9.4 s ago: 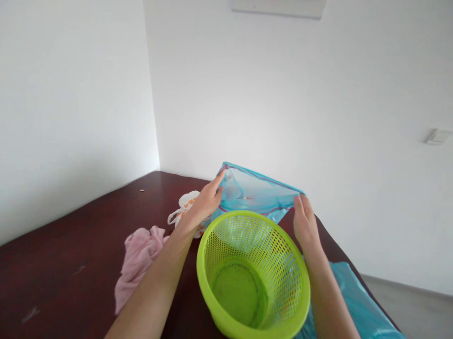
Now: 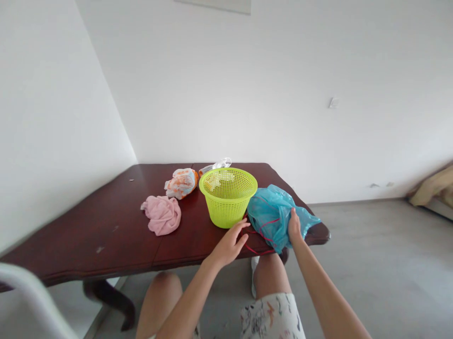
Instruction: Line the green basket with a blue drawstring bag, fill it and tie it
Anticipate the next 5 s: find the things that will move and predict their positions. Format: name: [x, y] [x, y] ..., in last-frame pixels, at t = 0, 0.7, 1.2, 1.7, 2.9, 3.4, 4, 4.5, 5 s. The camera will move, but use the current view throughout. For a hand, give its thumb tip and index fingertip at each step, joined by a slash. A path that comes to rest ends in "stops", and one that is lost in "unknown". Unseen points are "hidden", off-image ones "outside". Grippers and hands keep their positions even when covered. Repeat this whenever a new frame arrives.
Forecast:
blue drawstring bag: [277, 213] [282, 214] [296, 211] [299, 211] [288, 215] [286, 221] [296, 218] [296, 226] [294, 225]
blue drawstring bag: hidden hidden [262, 236] [257, 238] [209, 269] [216, 279] [198, 286] [227, 305] [216, 325]
left hand: [246, 237]/[250, 225] [261, 237]/[260, 222] [253, 242]/[249, 242] [241, 261]/[244, 260] [160, 283]/[154, 288] [187, 277]/[185, 271] [156, 284]/[158, 279] [216, 309]/[213, 285] [206, 327]/[213, 311]
right hand: [294, 208]/[283, 210] [306, 211]/[293, 210] [302, 201]/[300, 205] [284, 203]/[286, 206] [282, 204]/[281, 197] [258, 244]/[253, 230] [259, 233]/[256, 221] [265, 255]/[260, 255] [272, 250]/[270, 249]

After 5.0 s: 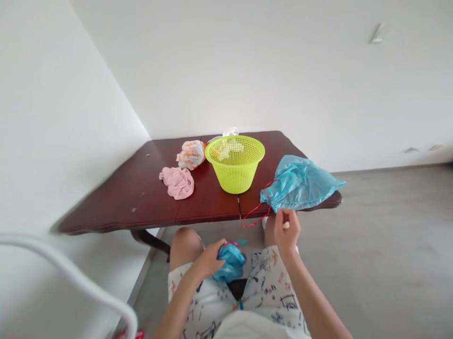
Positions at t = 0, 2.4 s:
blue drawstring bag: [230, 262] [221, 265]
left hand: [222, 263]/[228, 253] [213, 249]/[215, 225]
right hand: [278, 211]/[276, 210] [239, 249]/[237, 245]

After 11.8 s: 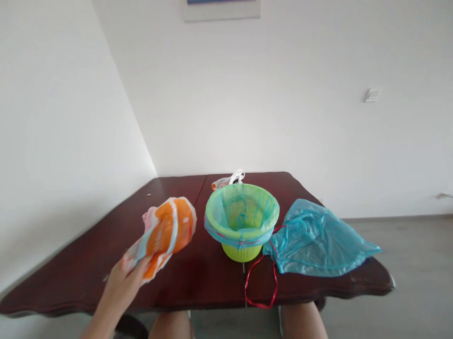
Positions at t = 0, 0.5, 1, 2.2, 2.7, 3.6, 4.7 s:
blue drawstring bag: [242, 213] [242, 213] [242, 213] [245, 213] [247, 214] [242, 197] [244, 238]
crumpled orange and white plastic bag: hidden hidden [245, 192] [238, 225] [236, 226] [233, 230] hidden

